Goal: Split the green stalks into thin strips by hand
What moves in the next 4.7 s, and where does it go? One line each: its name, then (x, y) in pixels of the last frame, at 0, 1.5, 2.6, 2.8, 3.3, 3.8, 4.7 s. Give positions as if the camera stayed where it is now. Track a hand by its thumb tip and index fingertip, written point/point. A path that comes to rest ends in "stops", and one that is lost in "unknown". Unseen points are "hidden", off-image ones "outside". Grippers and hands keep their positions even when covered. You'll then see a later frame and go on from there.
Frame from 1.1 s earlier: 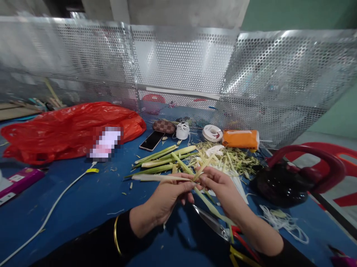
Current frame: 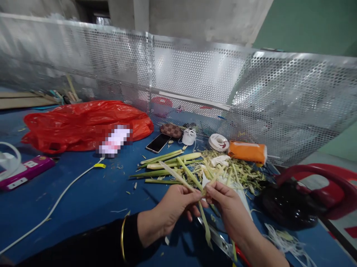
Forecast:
pale green split stalk strip: (198, 194) (194, 203) (196, 194) (198, 193) (197, 198) (196, 198) (199, 198)
left hand: (206, 194)/(208, 203) (201, 201)/(200, 203) (202, 189)/(198, 193) (201, 189)/(199, 193) (200, 194)/(198, 190) (198, 191)/(196, 187) (206, 205)/(207, 207)
right hand: (205, 185)/(207, 195) (199, 211)/(193, 216) (206, 195)/(203, 200) (202, 186)/(202, 195) (199, 187)/(200, 197) (204, 206)/(193, 203) (202, 193)/(206, 201)

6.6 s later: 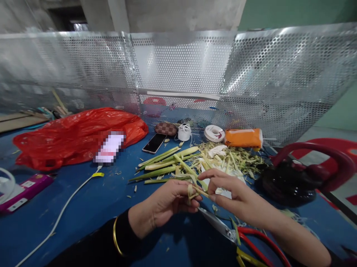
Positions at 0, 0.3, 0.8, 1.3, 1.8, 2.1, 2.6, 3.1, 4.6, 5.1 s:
pale green split stalk strip: (195, 191) (196, 191) (197, 195) (194, 187) (196, 193) (197, 196) (194, 188) (188, 190) (195, 191) (197, 200)
left hand: (199, 193)/(204, 193) (194, 190)/(202, 193) (200, 192)/(204, 195) (197, 185)/(201, 186) (203, 192)/(205, 197) (205, 197)/(210, 200) (198, 186)/(203, 190) (191, 176)/(197, 179) (206, 194)/(207, 202) (211, 208)/(208, 217)
right hand: (210, 193)/(215, 203) (211, 193)/(217, 203) (208, 195)/(209, 202) (207, 186)/(208, 189) (199, 189)/(203, 192) (200, 184)/(201, 189) (207, 175)/(207, 180) (187, 195)/(186, 204) (199, 184)/(204, 192) (200, 185)/(201, 185)

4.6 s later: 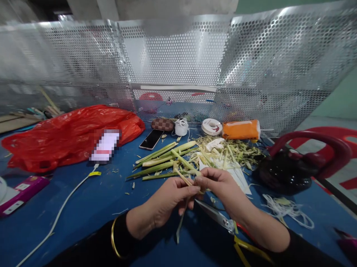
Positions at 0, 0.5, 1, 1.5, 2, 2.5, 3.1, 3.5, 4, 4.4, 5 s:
pale green split stalk strip: (191, 185) (194, 193) (200, 203) (195, 191) (186, 179) (189, 184) (187, 178) (187, 178) (191, 183) (195, 191) (190, 191)
left hand: (202, 187)/(204, 195) (207, 200)/(205, 209) (218, 224)/(216, 233) (199, 183)/(208, 193) (191, 173)/(197, 176) (196, 179)/(196, 173) (197, 182)/(198, 175) (194, 178)/(194, 179) (192, 174)/(200, 183) (205, 194)/(203, 204) (209, 208)/(206, 221)
right hand: (195, 178)/(201, 185) (196, 179)/(197, 178) (187, 183)/(191, 185) (198, 172)/(203, 188) (208, 168)/(208, 173) (186, 189)/(185, 203) (199, 171)/(199, 180) (207, 168)/(210, 178) (210, 165)/(213, 178) (196, 177)/(204, 187) (191, 192)/(192, 195)

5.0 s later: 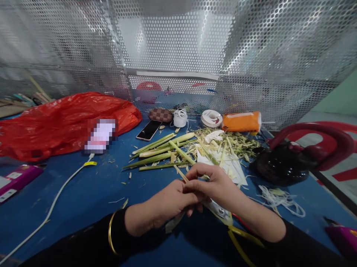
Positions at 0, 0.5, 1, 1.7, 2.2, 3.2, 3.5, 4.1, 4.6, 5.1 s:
pale green split stalk strip: (186, 182) (200, 195) (193, 180) (192, 180) (187, 171) (183, 168) (186, 172) (197, 189) (192, 180) (193, 180)
left hand: (205, 199)/(202, 211) (214, 208)/(210, 228) (194, 167)/(203, 182) (198, 176)/(202, 185) (191, 168)/(195, 167) (192, 167)/(191, 171) (193, 169)/(191, 179) (201, 194)/(196, 207) (191, 166)/(202, 182) (198, 175)/(197, 182)
right hand: (187, 183)/(188, 186) (192, 175)/(194, 180) (200, 161)/(204, 177) (198, 162)/(200, 171) (185, 179)/(185, 186) (196, 176)/(197, 188) (199, 175)/(196, 175) (193, 174)/(197, 180) (203, 160)/(197, 159) (199, 165)/(196, 170)

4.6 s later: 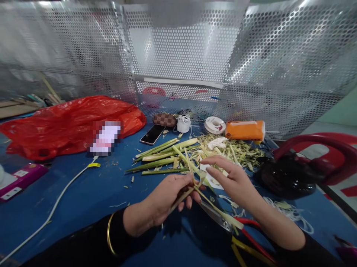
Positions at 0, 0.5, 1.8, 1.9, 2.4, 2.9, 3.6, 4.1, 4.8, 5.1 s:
pale green split stalk strip: (195, 188) (197, 187) (186, 182) (185, 181) (186, 176) (185, 173) (201, 186) (197, 195) (196, 196) (197, 209)
left hand: (195, 173)/(206, 190) (202, 182)/(201, 189) (191, 171)/(192, 171) (191, 169)/(191, 173) (195, 173)/(193, 178) (185, 165)/(191, 170) (203, 185)/(201, 181) (203, 191)/(202, 194) (202, 191)/(204, 193) (212, 217)/(214, 229)
right hand: (207, 167)/(201, 166) (203, 173)/(200, 177) (186, 194)/(194, 207) (186, 195)/(196, 210) (200, 172)/(201, 181) (201, 182)/(209, 197) (208, 191)/(202, 186) (208, 194)/(203, 200) (216, 181)/(209, 182) (223, 192)/(215, 191)

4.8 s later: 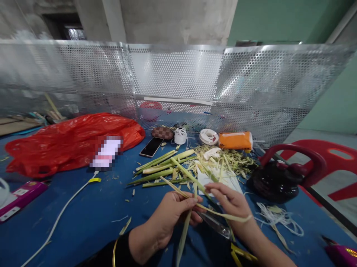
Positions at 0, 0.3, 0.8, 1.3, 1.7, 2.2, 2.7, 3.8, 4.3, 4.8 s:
pale green split stalk strip: (196, 204) (197, 217) (191, 206) (185, 200) (191, 207) (198, 207) (193, 203) (195, 207) (196, 209) (198, 216)
left hand: (201, 198)/(203, 201) (212, 223)/(214, 234) (199, 203)/(202, 203) (191, 190)/(195, 193) (200, 200)/(200, 202) (205, 201)/(204, 210) (199, 196)/(197, 203) (203, 201)/(203, 209) (207, 201)/(206, 212) (211, 210)/(210, 223)
right hand: (212, 188)/(207, 190) (218, 197)/(212, 197) (202, 222)/(190, 218) (195, 219)/(187, 219) (190, 237)/(179, 232) (204, 201)/(206, 209) (200, 212)/(197, 211) (205, 206)/(200, 210) (204, 205)/(204, 214) (209, 205)/(205, 212)

